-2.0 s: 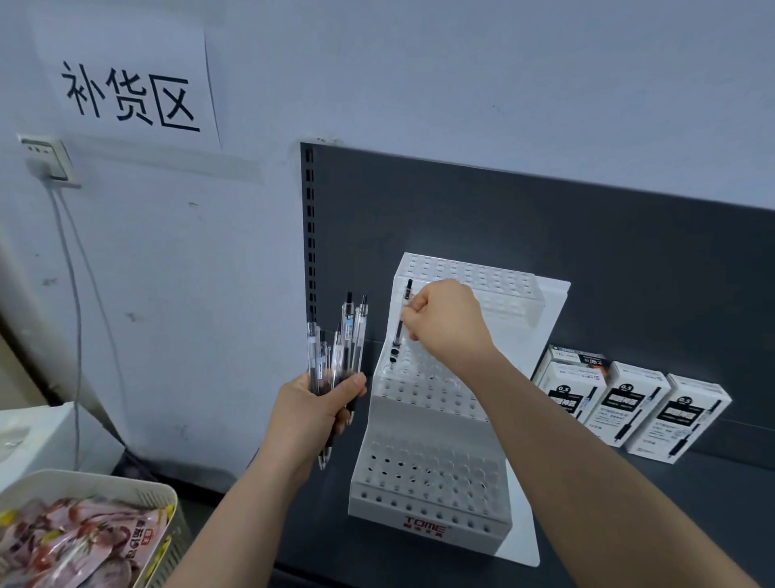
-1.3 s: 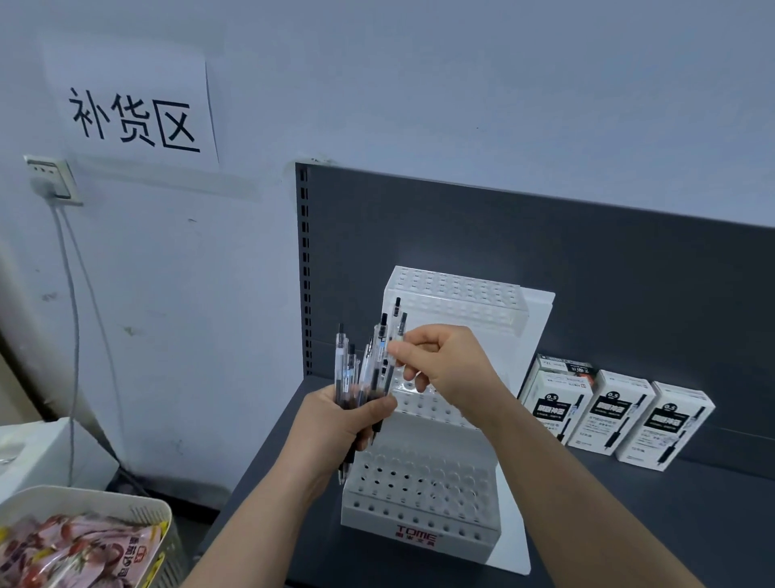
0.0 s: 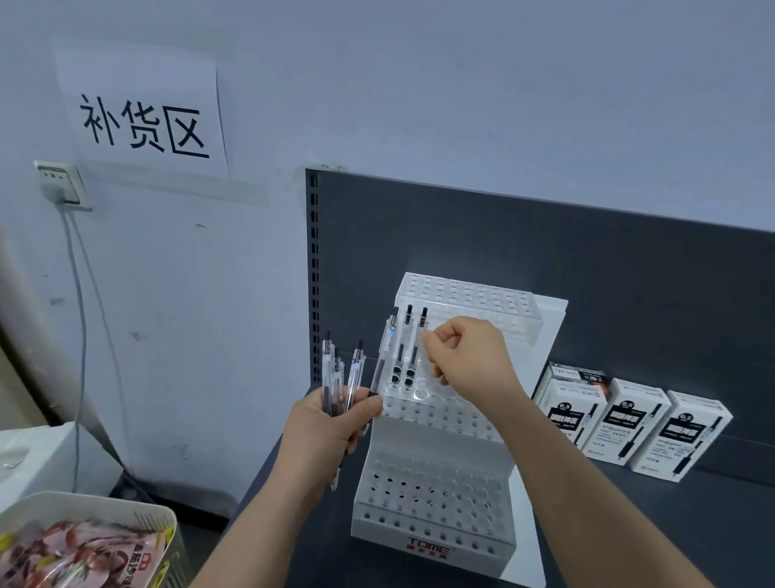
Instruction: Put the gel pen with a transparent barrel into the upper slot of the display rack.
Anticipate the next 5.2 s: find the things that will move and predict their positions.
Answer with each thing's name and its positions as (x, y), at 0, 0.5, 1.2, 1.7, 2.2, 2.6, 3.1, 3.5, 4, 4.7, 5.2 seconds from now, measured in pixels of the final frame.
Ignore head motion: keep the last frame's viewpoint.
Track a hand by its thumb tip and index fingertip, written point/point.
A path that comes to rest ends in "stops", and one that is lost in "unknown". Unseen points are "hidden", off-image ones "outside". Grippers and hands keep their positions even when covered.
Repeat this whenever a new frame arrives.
bunch of clear gel pens: (345, 394) (356, 401) (355, 399) (388, 401) (353, 380) (378, 382) hidden hidden hidden hidden hidden
clear gel pen: (383, 358) (455, 340) (430, 349) stops
clear gel pen: hidden hidden hidden (413, 375) (459, 337) (445, 352) stops
clear gel pen: hidden hidden hidden hidden hidden (391, 367) (480, 342) (462, 351) stops
clear gel pen: hidden hidden hidden hidden hidden hidden (379, 372) (384, 373) (406, 392) (502, 333) (476, 359)
left hand: (378, 399)/(368, 397) (386, 387)/(389, 406) (365, 381)/(380, 386) (406, 392)/(423, 401) (365, 384)/(370, 399) (390, 391)/(407, 396) (392, 384)/(412, 386) (379, 385)/(394, 404) (408, 395)/(420, 398) (406, 373)/(405, 351) (410, 390)/(402, 375)
right hand: (430, 333)/(432, 356) (468, 323)/(468, 322) (440, 335)/(443, 356) (417, 368)/(419, 371) (467, 325)/(467, 331) (452, 346)/(456, 368) (498, 328)/(495, 329) (472, 334)/(466, 350) (469, 344)/(468, 360) (504, 318)/(507, 325) (481, 349)/(479, 374)

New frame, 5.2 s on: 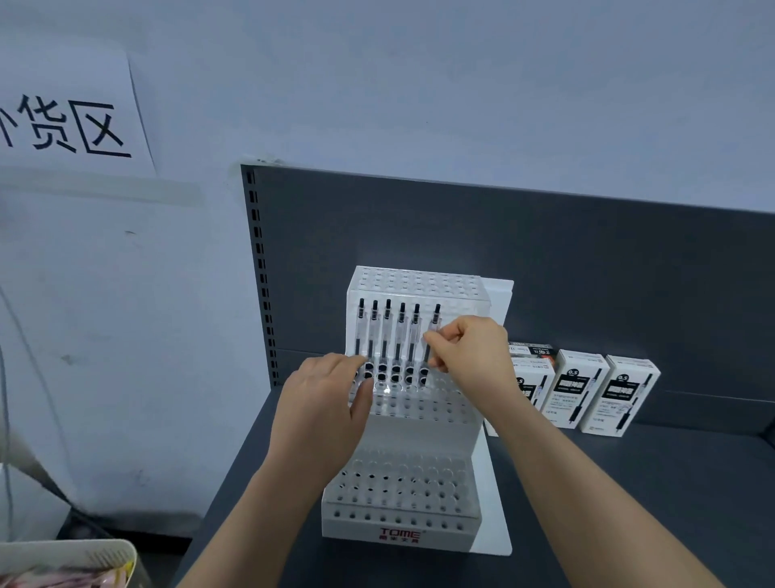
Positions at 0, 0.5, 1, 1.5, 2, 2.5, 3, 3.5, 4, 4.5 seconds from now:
left hand: (368, 384)/(359, 369) (472, 421)/(465, 393) outside outside outside outside outside outside outside outside
right hand: (435, 336)/(435, 360) (547, 412)/(548, 408) outside outside outside outside outside outside outside outside

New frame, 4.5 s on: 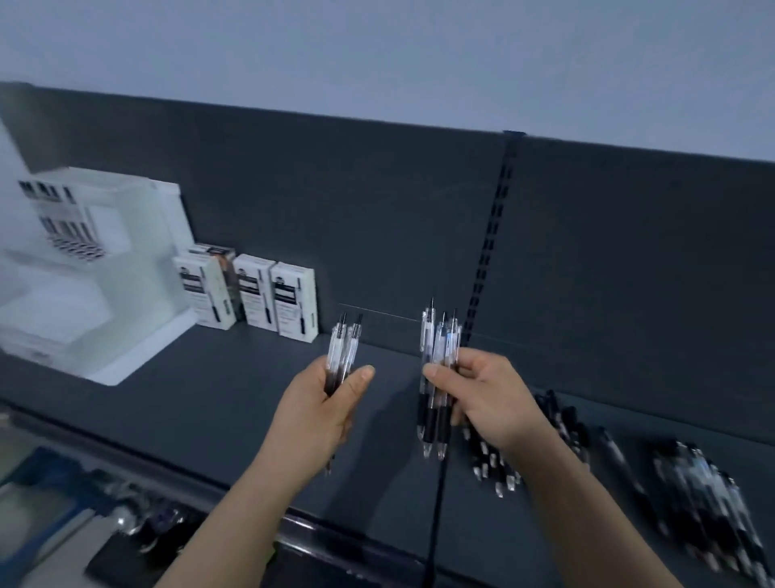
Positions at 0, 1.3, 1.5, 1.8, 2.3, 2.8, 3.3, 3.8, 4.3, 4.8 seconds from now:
bunch of clear gel pens: (339, 382) (52, 240) (21, 223) outside outside (8, 234) outside outside outside (8, 234)
bunch of clear gel pens: (438, 379) (78, 226) hidden hidden hidden hidden hidden hidden hidden hidden
clear gel pen: hidden hidden (52, 212) (72, 192) (84, 220) (50, 209) stops
clear gel pen: hidden hidden hidden hidden hidden (39, 217) (75, 191) (85, 210) (89, 220) (74, 214)
left hand: (368, 365)/(343, 393) (72, 254)/(64, 257) (37, 237)/(28, 241) (4, 227)/outside (7, 226)/outside (20, 239)/(23, 245) (6, 228)/(17, 245) (3, 228)/(12, 244) (9, 234)/(15, 238) (29, 249)/(26, 247)
right hand: (426, 364)/(427, 381) (78, 223)/(87, 232) (66, 208)/(71, 210) (81, 185)/(82, 189) (95, 213)/(99, 230) (32, 204)/(42, 215) (76, 178)/(72, 177) (82, 195)/(86, 193) (94, 212)/(85, 224) (25, 207)/(34, 217)

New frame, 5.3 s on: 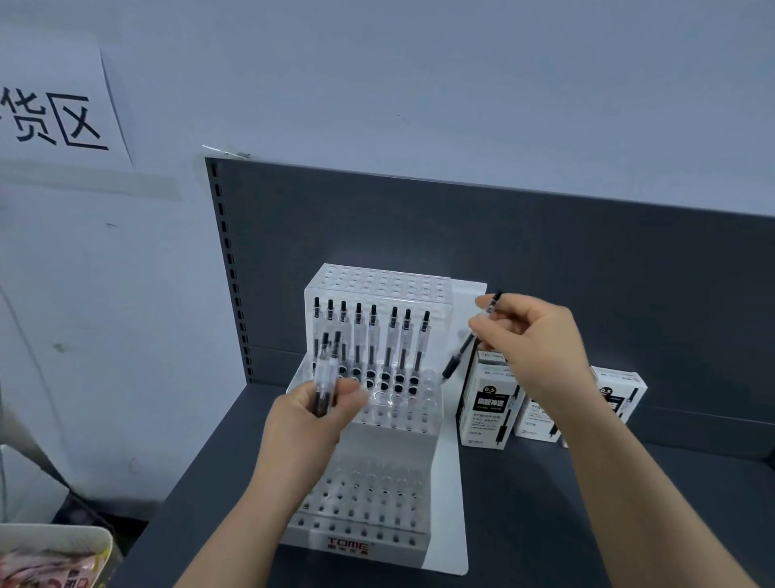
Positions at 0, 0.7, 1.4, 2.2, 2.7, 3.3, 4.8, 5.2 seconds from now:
bunch of clear gel pens: (326, 386) (306, 399) (232, 398) (260, 393) hidden hidden hidden hidden
clear gel pen: (471, 337) (433, 354) stops
clear gel pen: hidden hidden (333, 316) (312, 346) stops
clear gel pen: hidden hidden hidden (268, 382) (343, 323) (325, 346) stops
clear gel pen: hidden hidden hidden (254, 388) (237, 385) (284, 389) (342, 348) (342, 348)
left hand: (361, 390)/(355, 396) (327, 384)/(347, 404) (251, 397)/(243, 430) (264, 401)/(287, 404) (246, 388)/(258, 405) (280, 405)/(280, 397) (360, 408)/(357, 391) (609, 475)/(585, 448)
right hand: (474, 320)/(474, 305) (438, 342)/(452, 372) (350, 293)/(344, 304) (286, 357)/(288, 364) (355, 307)/(350, 313) (319, 354)/(324, 371) (432, 393)/(440, 365) (693, 506)/(695, 486)

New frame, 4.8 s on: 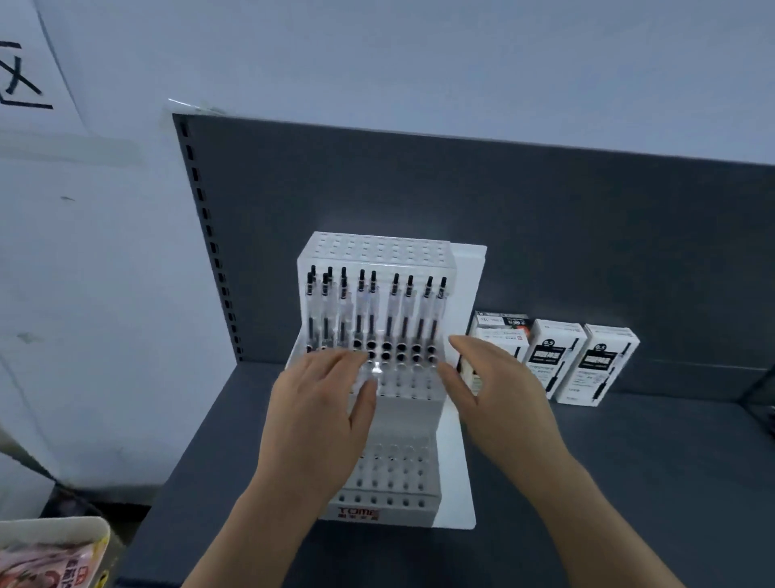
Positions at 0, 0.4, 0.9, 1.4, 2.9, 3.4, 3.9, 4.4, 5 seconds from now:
bunch of clear gel pens: hidden hidden hidden hidden outside outside outside outside (653, 507)
bunch of clear gel pens: hidden hidden hidden hidden outside outside outside outside (674, 475)
left hand: (369, 380)/(362, 363) (621, 427)/(593, 403) outside outside outside outside outside outside (692, 508)/(665, 525)
right hand: (441, 360)/(445, 331) (695, 450)/(695, 431) outside outside outside outside outside outside (677, 446)/(665, 447)

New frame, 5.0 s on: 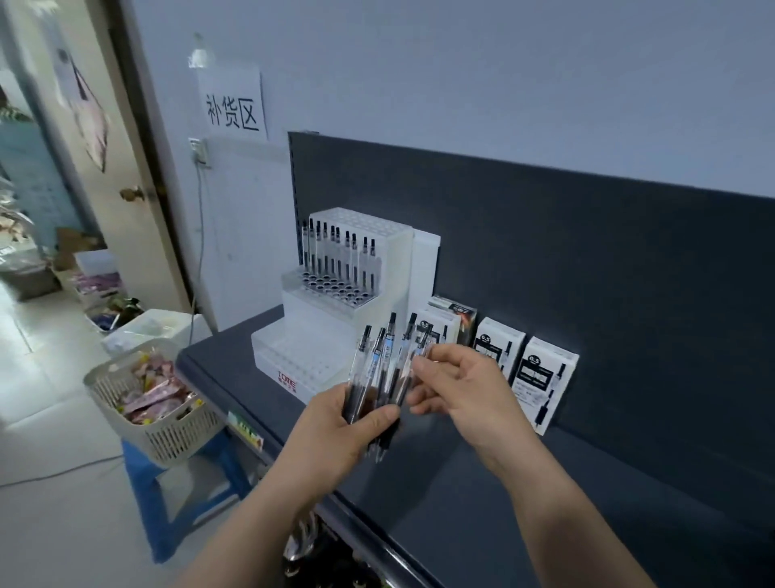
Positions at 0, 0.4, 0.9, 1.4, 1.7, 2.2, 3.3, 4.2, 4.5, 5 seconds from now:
bunch of clear gel pens: (369, 386) (296, 305) (259, 264) (258, 265) (261, 266) (264, 268) (269, 267) (281, 264) stops
clear gel pen: hidden (361, 274) (322, 254) (320, 259) (315, 256) stops
clear gel pen: hidden hidden hidden (283, 258) (290, 252) (340, 234) (320, 258) stops
clear gel pen: hidden hidden hidden hidden hidden hidden (339, 236) (312, 251) stops
left hand: (397, 403)/(384, 413) (315, 315)/(310, 326) (269, 274)/(259, 290) (270, 278)/(269, 281) (273, 279)/(273, 281) (276, 283)/(280, 281) (275, 262)/(282, 283) (288, 270)/(302, 273) (282, 268)/(295, 272) (283, 271)/(294, 278)
right hand: (411, 361)/(411, 364) (371, 263)/(370, 263) (330, 241)/(323, 253) (334, 249)/(328, 264) (325, 250)/(323, 267) (342, 224)/(346, 222) (351, 232)/(352, 229) (353, 238)/(347, 240) (353, 247)/(352, 252) (349, 258)/(345, 268)

